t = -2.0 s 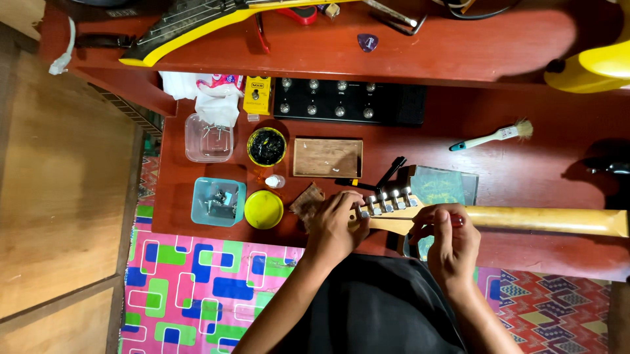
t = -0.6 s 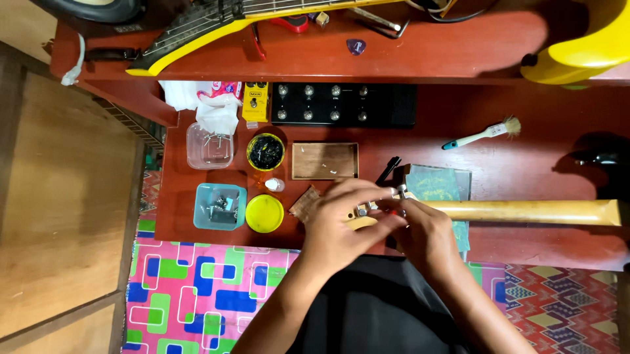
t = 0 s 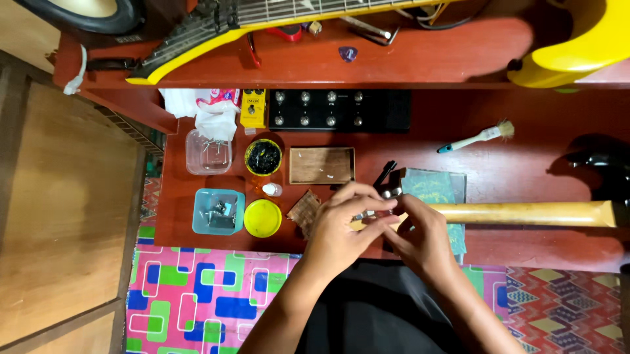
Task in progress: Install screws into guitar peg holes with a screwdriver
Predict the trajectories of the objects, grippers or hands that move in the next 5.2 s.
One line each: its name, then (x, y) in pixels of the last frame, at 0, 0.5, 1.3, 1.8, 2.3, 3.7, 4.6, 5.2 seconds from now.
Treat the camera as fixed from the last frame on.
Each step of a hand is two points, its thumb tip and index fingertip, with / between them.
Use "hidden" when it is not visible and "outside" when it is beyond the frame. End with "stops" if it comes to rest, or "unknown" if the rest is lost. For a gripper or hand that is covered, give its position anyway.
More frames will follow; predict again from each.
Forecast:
red-handled screwdriver: (386, 213) (379, 204) hidden hidden (404, 209) hidden hidden hidden
left hand: (393, 219)/(393, 203) (388, 211)/(389, 192) (383, 214)/(394, 205) (384, 220)/(379, 201) (379, 215)/(368, 200) (382, 218)/(389, 221) (352, 234)/(349, 203) (290, 224)/(293, 220)
right hand: (381, 221)/(386, 210) (375, 217)/(380, 205) (395, 221)/(384, 195) (384, 211)/(392, 213) (381, 202)/(381, 197) (387, 219)/(389, 207) (390, 211)/(396, 203) (301, 231)/(292, 220)

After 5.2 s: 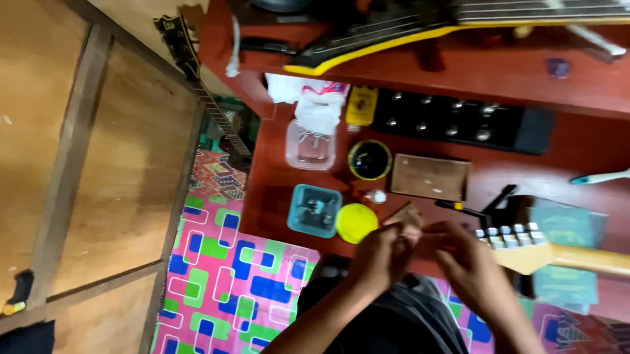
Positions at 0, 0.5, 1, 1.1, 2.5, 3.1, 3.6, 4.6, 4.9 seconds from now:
red-handled screwdriver: hidden (354, 215) (315, 244) (325, 267) (486, 218) (477, 217) (567, 220) (311, 227) (312, 222)
chrome tuning peg: hidden hidden (315, 229) (330, 248) (450, 239) (445, 237) (468, 240) stops
left hand: (419, 242)/(419, 237) (285, 230)/(283, 221) (286, 239)/(298, 224) (308, 252)/(308, 236) (471, 248)/(464, 243) (465, 244)/(454, 243) (511, 267)/(492, 251) (299, 235)/(300, 226) (299, 232)/(300, 230)
right hand: (432, 252)/(418, 237) (315, 208)/(309, 213) (314, 229)/(298, 217) (308, 243)/(312, 237) (466, 240)/(461, 236) (465, 236)/(460, 230) (535, 203)/(510, 200) (342, 214)/(334, 211) (350, 213)/(345, 221)

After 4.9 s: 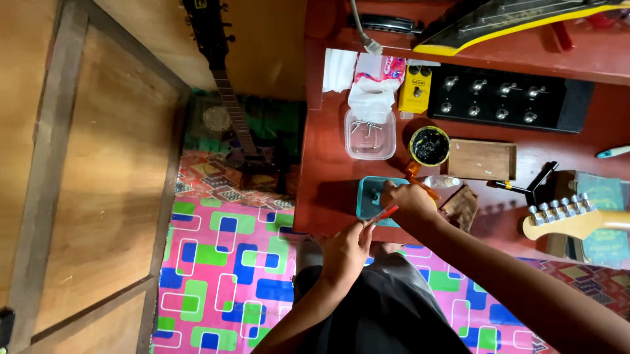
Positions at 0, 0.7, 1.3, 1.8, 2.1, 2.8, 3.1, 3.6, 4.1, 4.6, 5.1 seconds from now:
red-handled screwdriver: (384, 213) (382, 207) (385, 207) (384, 209) (460, 250) (626, 253) (595, 237) (556, 215) (557, 213) (593, 232) outside
left hand: (371, 226)/(371, 224) (380, 225)/(379, 220) (382, 224)/(379, 221) (382, 226)/(377, 222) (458, 259)/(453, 258) (606, 254)/(611, 250) (588, 247)/(584, 246) (552, 228)/(548, 231) (551, 225)/(547, 226) (571, 238)/(565, 240) (575, 228)/(582, 211)
right hand: (405, 202)/(402, 210) (392, 202)/(387, 197) (410, 201)/(407, 208) (407, 204)/(411, 198) (450, 272)/(448, 267) (572, 262)/(561, 258) (566, 249)/(565, 248) (558, 232)/(557, 230) (547, 234)/(550, 233) (581, 250)/(576, 240) outside/(628, 251)

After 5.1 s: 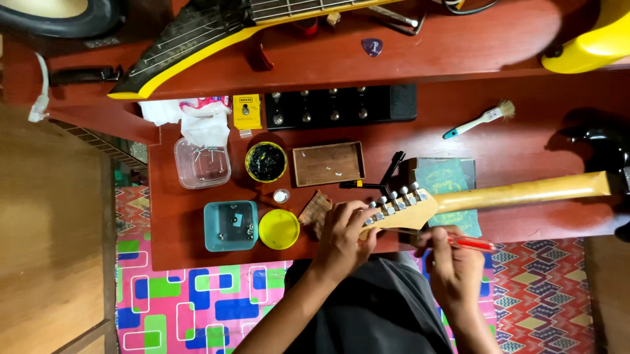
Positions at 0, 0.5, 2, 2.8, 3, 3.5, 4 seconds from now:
red-handled screwdriver: (459, 240) (434, 226) hidden hidden hidden (418, 223) hidden
left hand: (373, 228)/(375, 210) (372, 223)/(369, 215) (424, 236)/(430, 227) (424, 246)/(432, 232) (416, 235)/(429, 225) (422, 240)/(424, 214) (405, 250)/(410, 237)
right hand: (439, 230)/(421, 243) (418, 218)/(405, 240) (400, 229)/(405, 233) (408, 231)/(414, 234) (396, 229)/(411, 227) (409, 239)/(428, 207) (416, 247)/(402, 220)

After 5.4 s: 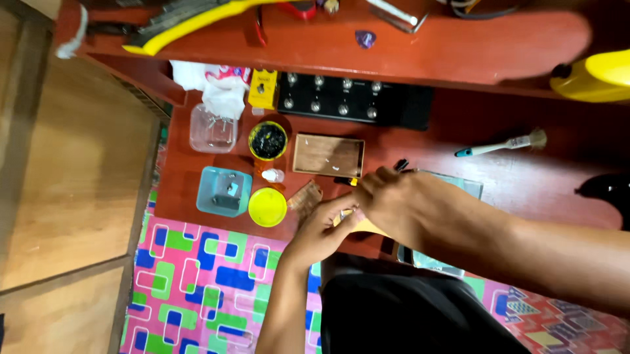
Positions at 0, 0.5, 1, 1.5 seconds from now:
red-handled screwdriver: hidden (364, 200) (371, 210) (398, 219)
left hand: (363, 213)/(372, 207) (369, 209)/(373, 197) (360, 224)/(376, 207) (372, 227)/(396, 217)
right hand: (376, 206)/(370, 199) (395, 201)/(382, 210) (367, 221)/(384, 219) (391, 228)/(408, 229)

